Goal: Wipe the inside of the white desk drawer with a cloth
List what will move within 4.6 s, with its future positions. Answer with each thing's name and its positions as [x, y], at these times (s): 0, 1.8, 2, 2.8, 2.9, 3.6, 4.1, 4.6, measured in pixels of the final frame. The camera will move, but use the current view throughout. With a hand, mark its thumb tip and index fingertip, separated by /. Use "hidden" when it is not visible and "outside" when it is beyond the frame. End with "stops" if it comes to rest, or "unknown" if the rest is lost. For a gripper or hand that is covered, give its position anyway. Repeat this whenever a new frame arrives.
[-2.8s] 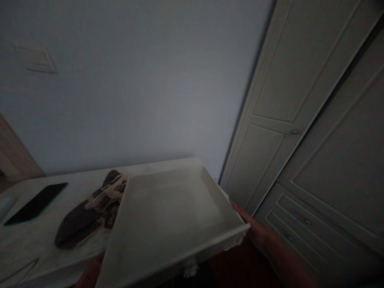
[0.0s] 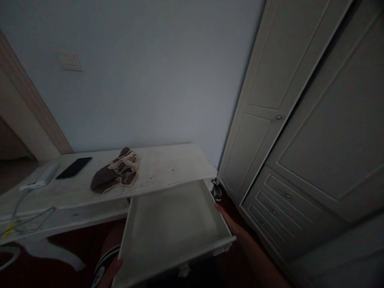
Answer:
white desk drawer: [173, 226] [173, 196] [173, 195] [165, 188] stops
beige and brown patterned cloth: [117, 172] [117, 172] [117, 172] [117, 172] [117, 172] [117, 172] [119, 169] [147, 137]
right hand: [215, 204]/[205, 213] [196, 190]/[192, 201] [195, 188]/[194, 202] [171, 186]/[180, 195] [169, 166]/[179, 175] [178, 148]/[182, 158] [180, 147]/[183, 157] [148, 141]/[152, 127]

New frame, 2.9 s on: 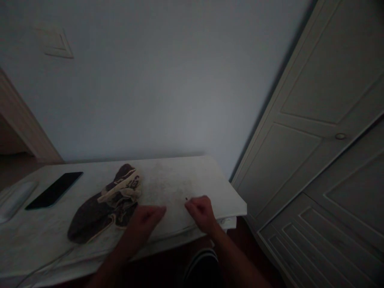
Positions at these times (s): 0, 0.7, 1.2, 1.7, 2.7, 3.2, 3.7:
beige and brown patterned cloth: [108, 205] [108, 205] [114, 199] [157, 166] [230, 137] [198, 139] [189, 173]
left hand: [162, 211]/[151, 223] [158, 176]/[156, 186] [138, 187]/[125, 178] [140, 134]/[149, 144] [148, 127]/[151, 125] unknown
right hand: [185, 203]/[199, 215] [195, 168]/[199, 181] [197, 167]/[199, 179] [158, 168]/[164, 144] [220, 83]/[226, 82] outside/[215, 40] [220, 44]/[209, 71]

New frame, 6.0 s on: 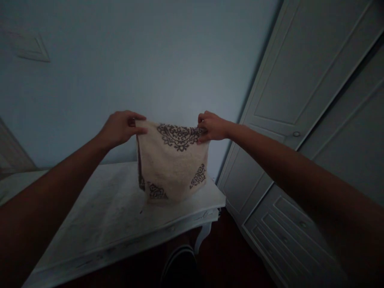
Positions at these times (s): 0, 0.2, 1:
beige and brown patterned cloth: [173, 160] [176, 152] [174, 187]
right hand: [196, 139]/[200, 132] [197, 129]/[202, 126] [204, 200]/[206, 202]

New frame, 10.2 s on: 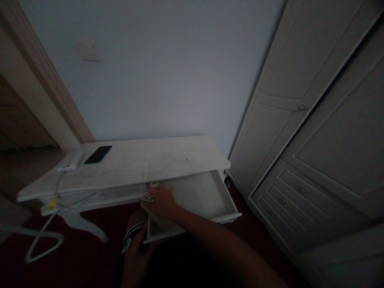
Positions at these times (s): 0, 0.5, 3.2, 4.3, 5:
white desk drawer: [188, 202] [187, 198] [183, 208] stops
beige and brown patterned cloth: [156, 202] [159, 223] [222, 206] [222, 204] [201, 200]
left hand: [156, 238]/[150, 226] [155, 237]/[150, 227] [179, 232]/[181, 230] [180, 236]/[182, 232] [181, 239]/[184, 237]
right hand: [142, 208]/[147, 198] [156, 256]/[146, 241] [229, 203]/[234, 210] [224, 190]/[228, 196] [190, 220]/[182, 195]

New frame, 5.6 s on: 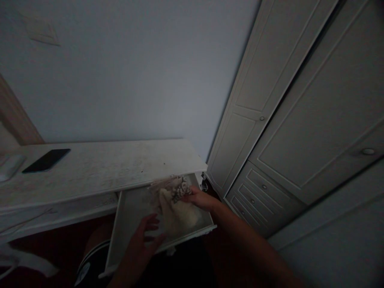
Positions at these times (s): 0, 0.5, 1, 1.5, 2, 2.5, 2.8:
white desk drawer: [159, 218] [159, 218] [159, 218] [161, 217] [164, 213] stops
beige and brown patterned cloth: [174, 206] [169, 207] [168, 213] [175, 196] [160, 193] [138, 231] [139, 226]
left hand: [162, 232]/[157, 219] [168, 204]/[158, 198] [160, 201]/[158, 198] [117, 238]/[113, 223] stops
right hand: [179, 200]/[174, 197] [180, 198]/[172, 198] [172, 207]/[170, 198] [174, 223]/[172, 197] [146, 202]/[151, 184] [134, 241]/[126, 230] [128, 243]/[122, 225]

